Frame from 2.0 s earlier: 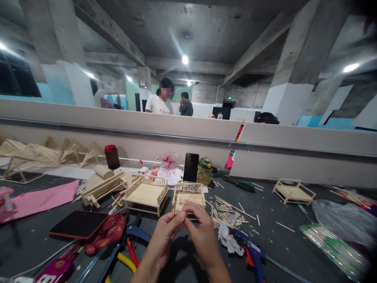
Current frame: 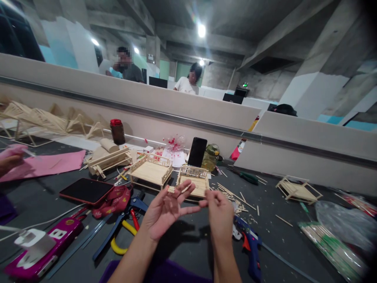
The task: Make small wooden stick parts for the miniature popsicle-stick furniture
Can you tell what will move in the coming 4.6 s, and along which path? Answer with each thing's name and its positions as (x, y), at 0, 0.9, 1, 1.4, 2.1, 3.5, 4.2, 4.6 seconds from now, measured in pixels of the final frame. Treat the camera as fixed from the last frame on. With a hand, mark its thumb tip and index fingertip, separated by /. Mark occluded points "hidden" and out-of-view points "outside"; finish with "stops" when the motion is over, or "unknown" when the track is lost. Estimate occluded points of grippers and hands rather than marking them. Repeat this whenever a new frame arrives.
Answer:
small wooden stick piece: (171, 189) (166, 184) (178, 188) (191, 198) (195, 176) hidden hidden hidden
left hand: (171, 185)/(177, 190) (167, 182)/(169, 187) (176, 185)/(179, 189) (190, 193)/(193, 198) (178, 188)/(175, 186) (168, 181)/(167, 179) (170, 173)/(167, 169) (179, 175)/(180, 171)
right hand: (206, 190)/(203, 197) (237, 194)/(237, 190) (224, 193)/(222, 189) (195, 200)/(196, 194) (198, 177)/(196, 177) (212, 195)/(208, 193) (186, 185)/(183, 185) (189, 179)/(188, 177)

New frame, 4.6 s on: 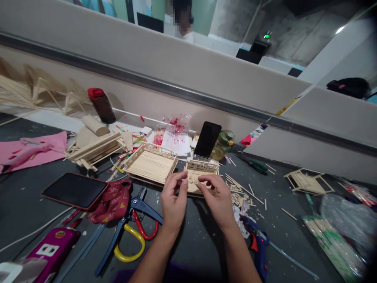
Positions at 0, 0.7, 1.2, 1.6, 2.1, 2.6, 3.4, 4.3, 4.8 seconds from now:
small wooden stick piece: (197, 182) (196, 184) (196, 182) (194, 185) (196, 182) (217, 181) hidden hidden hidden
left hand: (187, 181)/(189, 174) (195, 185)/(196, 182) (195, 185)/(195, 180) (195, 186)/(192, 182) (194, 184)/(194, 177) (180, 176)/(178, 169) (178, 177)/(178, 171) (178, 176)/(178, 171) (183, 179)/(183, 170)
right hand: (200, 184)/(198, 180) (200, 186)/(198, 184) (200, 185)/(200, 180) (199, 188)/(195, 184) (199, 187)/(198, 180) (217, 183)/(217, 183) (192, 185)/(195, 185) (189, 185)/(191, 184) (227, 177)/(221, 172)

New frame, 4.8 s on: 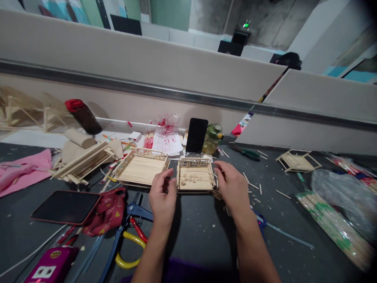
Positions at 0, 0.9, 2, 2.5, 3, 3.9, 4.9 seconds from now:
blue hot glue gun: (260, 222) (260, 222) (260, 222) (260, 222) (260, 222) (262, 220) (274, 215)
crumpled white tissue: (235, 209) (235, 209) (235, 209) (235, 209) (235, 209) (235, 209) (254, 213)
left hand: (175, 179)/(174, 170) (171, 179)/(171, 170) (159, 179)/(160, 170) (289, 276)/(283, 220) (251, 276)/(248, 235) (238, 228)/(237, 211) (244, 220)/(238, 212)
right hand: (218, 170)/(212, 166) (195, 169)/(192, 169) (220, 170)/(214, 166) (213, 241)/(198, 218) outside (261, 230)/(263, 236) (279, 229)/(274, 230)

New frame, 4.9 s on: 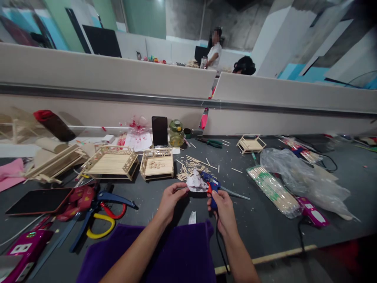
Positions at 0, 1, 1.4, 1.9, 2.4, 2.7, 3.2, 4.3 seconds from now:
blue hot glue gun: (211, 182) (205, 185) (200, 189) (197, 187) (201, 182) (194, 185) (193, 186) (182, 200)
crumpled white tissue: (196, 182) (189, 182) (187, 182) (182, 184) (181, 180) (179, 182) (177, 183) (175, 187)
left hand: (188, 188)/(187, 185) (195, 188)/(194, 184) (190, 183)/(191, 183) (189, 188)/(185, 182) (184, 185)/(182, 181) (184, 184)/(182, 186) (179, 189)/(178, 189) (178, 187)/(171, 190)
right hand: (212, 190)/(214, 194) (199, 194)/(207, 190) (193, 199)/(202, 191) (190, 200)/(198, 193) (196, 194)/(198, 197) (188, 193)/(191, 193) (189, 197)/(191, 193) (196, 202)/(185, 193)

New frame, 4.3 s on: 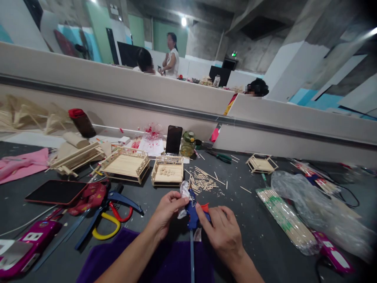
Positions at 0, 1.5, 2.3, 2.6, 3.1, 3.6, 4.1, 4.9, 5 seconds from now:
blue hot glue gun: (194, 211) (196, 205) (195, 206) (197, 207) (194, 206) (197, 206) (199, 204) stops
crumpled white tissue: (184, 197) (185, 199) (188, 197) (189, 198) (186, 198) (187, 201) (190, 202) (191, 203) (191, 206)
left hand: (190, 198)/(182, 199) (186, 198)/(180, 195) (192, 198)/(185, 196) (194, 199)/(185, 198) (190, 198)/(182, 197) (192, 201)/(190, 200) (195, 203)/(191, 200) (196, 207)/(193, 202) (197, 207)/(193, 202)
right hand: (207, 216)/(197, 205) (212, 214)/(201, 200) (209, 216)/(200, 203) (210, 214)/(201, 202) (209, 217)/(199, 205) (213, 220)/(204, 204) (208, 218)/(206, 202) stops

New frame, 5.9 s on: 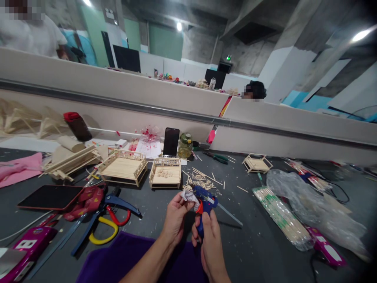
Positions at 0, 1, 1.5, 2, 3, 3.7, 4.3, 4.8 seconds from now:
blue hot glue gun: (206, 199) (201, 196) (202, 195) (201, 201) (195, 211) (193, 210) (190, 212) (205, 202)
crumpled white tissue: (190, 197) (182, 193) (186, 197) (183, 197) (180, 196) (180, 197) (179, 195) (172, 188)
left hand: (196, 203)/(192, 195) (185, 195)/(182, 190) (188, 199)/(185, 192) (187, 200)/(184, 193) (182, 201)/(179, 196) (183, 202)/(180, 196) (181, 199)/(177, 192) (174, 193)/(168, 191)
right hand: (204, 212)/(201, 215) (200, 211)/(196, 216) (200, 206)/(198, 211) (205, 214)/(203, 205) (211, 215)/(202, 207) (204, 218)/(197, 209) (196, 213)/(193, 207) (211, 215)/(208, 205)

